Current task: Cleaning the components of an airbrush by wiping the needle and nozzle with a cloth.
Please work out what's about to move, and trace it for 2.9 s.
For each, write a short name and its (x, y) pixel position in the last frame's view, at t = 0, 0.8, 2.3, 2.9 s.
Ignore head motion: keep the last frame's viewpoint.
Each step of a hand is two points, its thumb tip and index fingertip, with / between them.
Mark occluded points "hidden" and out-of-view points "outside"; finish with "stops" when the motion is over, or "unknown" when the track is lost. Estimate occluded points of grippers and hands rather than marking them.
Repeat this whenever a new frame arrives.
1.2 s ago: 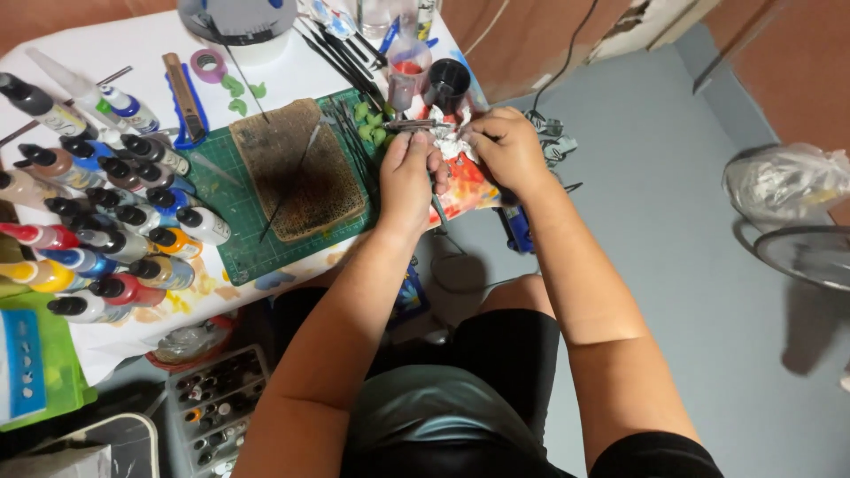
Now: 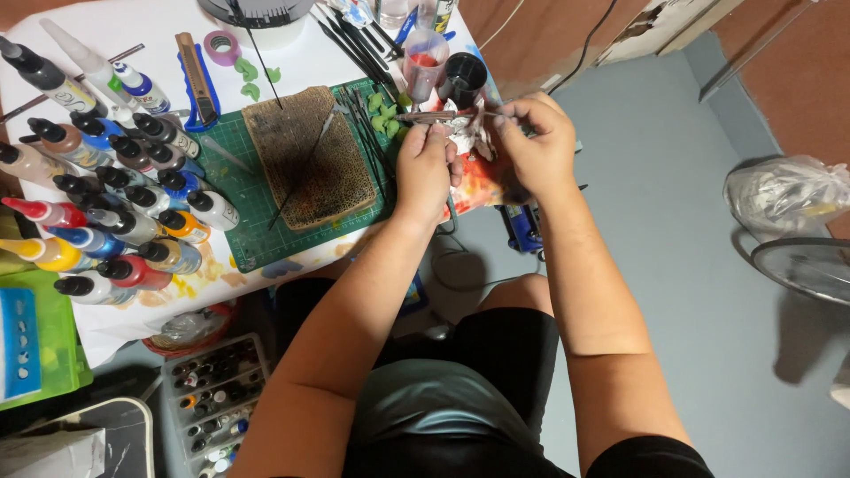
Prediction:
right hand: (497, 119)/(501, 116) (486, 128)/(489, 119) (493, 121)/(495, 128) (513, 110)/(515, 117)

